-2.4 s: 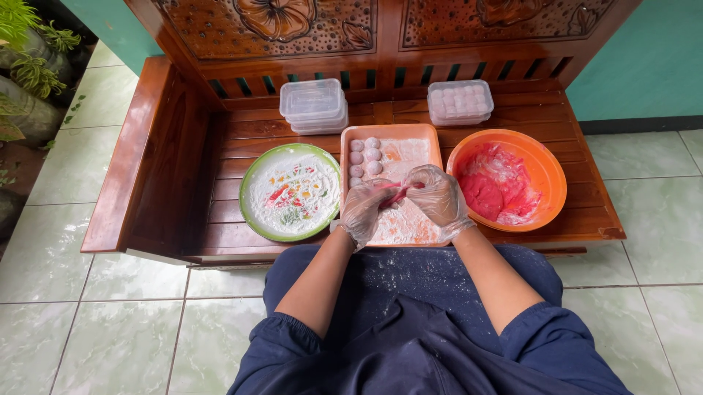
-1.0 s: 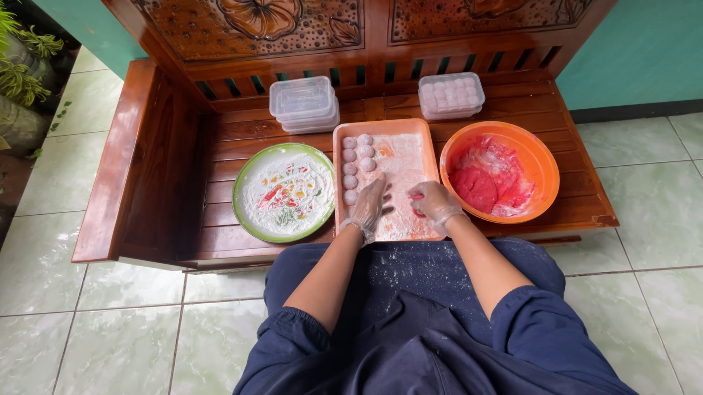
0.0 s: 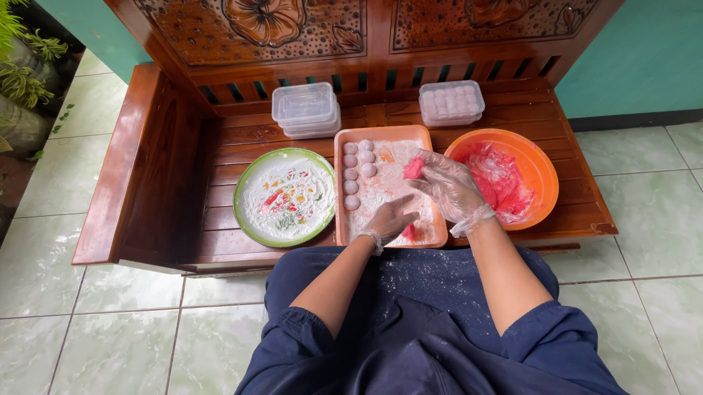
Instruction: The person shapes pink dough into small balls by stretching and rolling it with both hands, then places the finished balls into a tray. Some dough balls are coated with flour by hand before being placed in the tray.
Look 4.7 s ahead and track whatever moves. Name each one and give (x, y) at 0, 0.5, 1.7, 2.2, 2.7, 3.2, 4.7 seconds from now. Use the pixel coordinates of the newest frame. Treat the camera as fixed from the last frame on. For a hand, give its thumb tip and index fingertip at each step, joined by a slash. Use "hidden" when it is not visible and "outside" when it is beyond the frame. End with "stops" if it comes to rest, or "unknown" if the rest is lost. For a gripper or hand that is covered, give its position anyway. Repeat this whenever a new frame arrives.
pink dough piece: (413, 168) (398, 178) (390, 198) (385, 196) (384, 189) (399, 179) (403, 191)
pink dough piece: (409, 232) (409, 232) (409, 232) (409, 221) (407, 182) hidden hidden
left hand: (420, 213)/(413, 195) (392, 178)/(393, 170) (396, 199)/(398, 189) (386, 199)/(390, 187) (382, 173)/(386, 174) (392, 179)/(385, 174) (405, 197)/(408, 188)
right hand: (422, 168)/(419, 154) (388, 183)/(395, 170) (408, 216)/(399, 202) (415, 224)/(405, 226) (412, 175)/(409, 169) (400, 190)/(403, 167) (419, 179)/(412, 178)

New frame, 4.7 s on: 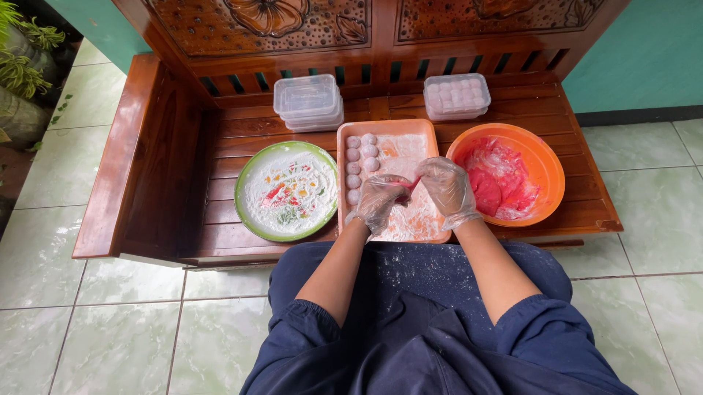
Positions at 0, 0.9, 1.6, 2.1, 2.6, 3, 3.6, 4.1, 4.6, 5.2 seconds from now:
pink dough piece: (405, 187) (392, 193) (398, 185) (411, 176) (408, 182) (384, 178) (391, 177) (399, 168) (399, 162) (386, 169)
pink dough piece: hidden hidden hidden hidden hidden (438, 166) (416, 229) stops
left hand: (408, 192)/(411, 183) (403, 195)/(403, 191) (396, 176)/(406, 170) (409, 176)/(401, 160) (415, 189)/(408, 160) (389, 178)/(387, 157) (398, 174)/(384, 136) (382, 167)/(389, 142) (404, 170)/(395, 155) (383, 165)/(386, 167)
right hand: (422, 175)/(415, 174) (487, 138)/(493, 131) (398, 177)/(401, 164) (400, 196)/(399, 152) (414, 185)/(413, 170) (431, 173)/(428, 160) (397, 186)/(398, 152) (403, 168)/(405, 153) (401, 165)/(408, 157) (384, 170)/(384, 164)

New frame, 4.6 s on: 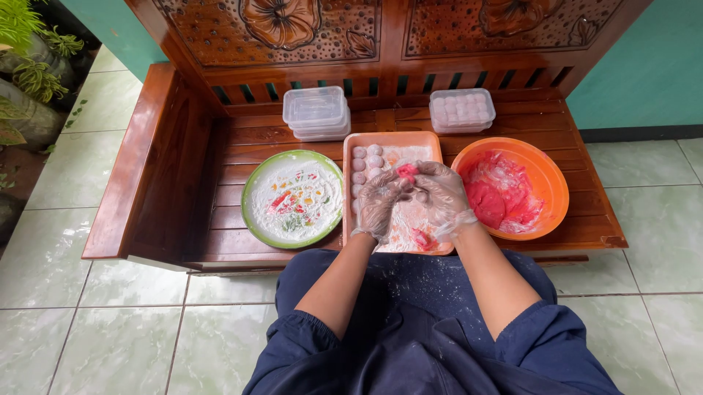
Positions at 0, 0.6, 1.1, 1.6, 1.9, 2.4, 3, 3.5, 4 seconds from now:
pink dough piece: (406, 172) (393, 179) (404, 176) (403, 179) (400, 178) (395, 178) (401, 185) (398, 177) (391, 187)
left hand: (411, 180)/(402, 166) (390, 175)/(393, 177) (399, 170)/(401, 173) (412, 186)/(406, 158) (405, 183)/(398, 153) (391, 174)/(393, 167) (422, 190)/(411, 172) (400, 170)/(395, 152) (386, 169)/(400, 155)
right hand: (408, 175)/(415, 167) (392, 179)/(392, 174) (397, 176)/(406, 169) (415, 166)/(419, 149) (400, 177)/(399, 168) (387, 186)/(396, 164) (404, 182)/(413, 173) (403, 179)/(410, 152) (390, 202)/(388, 176)

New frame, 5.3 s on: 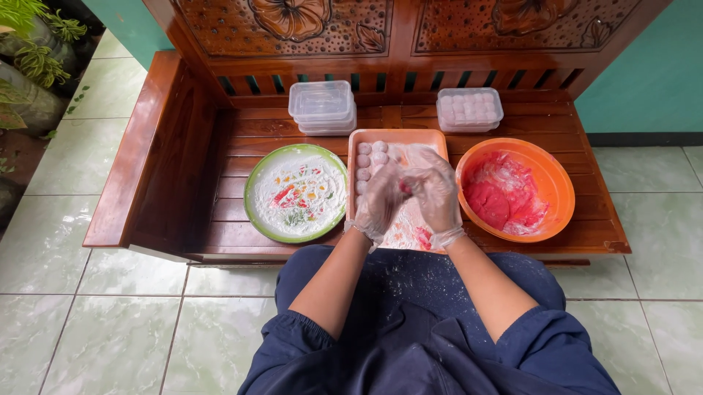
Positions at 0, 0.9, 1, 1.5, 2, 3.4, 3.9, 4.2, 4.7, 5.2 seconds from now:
pink dough piece: (404, 187) (416, 187) (411, 185) (406, 191) hidden (395, 203) (415, 200) (386, 196) (418, 200) hidden
left hand: (392, 150)/(408, 150) (416, 178)/(421, 176) (424, 182)/(423, 178) (409, 176)/(414, 183) (426, 178)/(428, 160) (387, 175)/(396, 158) (419, 195)/(406, 185) (366, 178)/(369, 148) (412, 191)/(418, 180) (354, 168)/(381, 152)
right hand: (411, 175)/(412, 169) (414, 172)/(425, 171) (416, 173)/(425, 166) (435, 160)/(432, 148) (431, 154)/(436, 134) (393, 181)/(385, 161) (426, 162)/(409, 138) (380, 198)/(382, 167) (421, 161)/(417, 139) (369, 213)/(363, 186)

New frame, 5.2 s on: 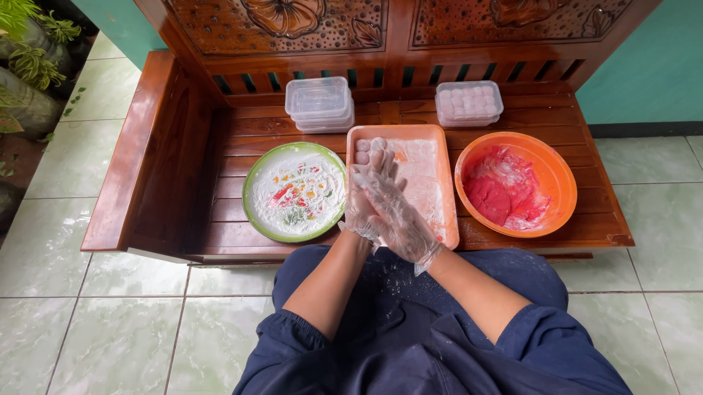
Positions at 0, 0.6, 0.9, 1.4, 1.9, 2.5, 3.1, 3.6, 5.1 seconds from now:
left hand: (353, 167)/(379, 150) (393, 197)/(410, 181) (357, 180)/(382, 150) (393, 175)/(434, 171) (365, 208)/(373, 162) (401, 177)/(436, 175) (365, 166)/(404, 152) (402, 178)/(438, 175) (359, 172)/(402, 151)
right hand: (368, 213)/(362, 186) (382, 190)/(380, 162) (364, 224)/(358, 201) (413, 168)/(409, 149) (365, 180)/(410, 165) (411, 168)/(404, 147) (375, 210)/(369, 173) (401, 183)/(394, 167) (364, 223)/(360, 190)

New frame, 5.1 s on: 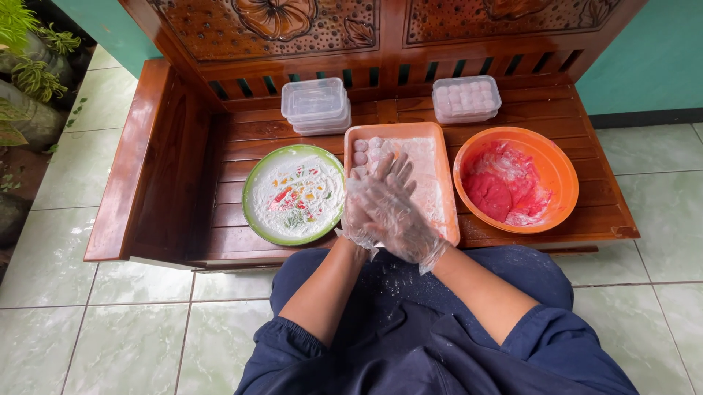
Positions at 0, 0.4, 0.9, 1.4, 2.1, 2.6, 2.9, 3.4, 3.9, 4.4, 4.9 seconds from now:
left hand: (353, 174)/(396, 150) (383, 172)/(427, 166) (364, 171)/(401, 156) (380, 173)/(424, 165) (368, 166)/(400, 154) (393, 174)/(425, 165) (369, 173)/(411, 158) (372, 167)/(415, 159) (365, 221)/(384, 165) (367, 163)/(417, 155) (371, 172)/(410, 157)
right hand: (360, 225)/(354, 192) (411, 161)/(415, 133) (359, 236)/(353, 207) (414, 166)/(408, 140) (364, 212)/(358, 185) (401, 171)/(397, 147) (374, 194)/(387, 173) (401, 168)/(401, 145) (362, 219)/(356, 191) (402, 161)/(396, 143) (351, 223)/(349, 188)

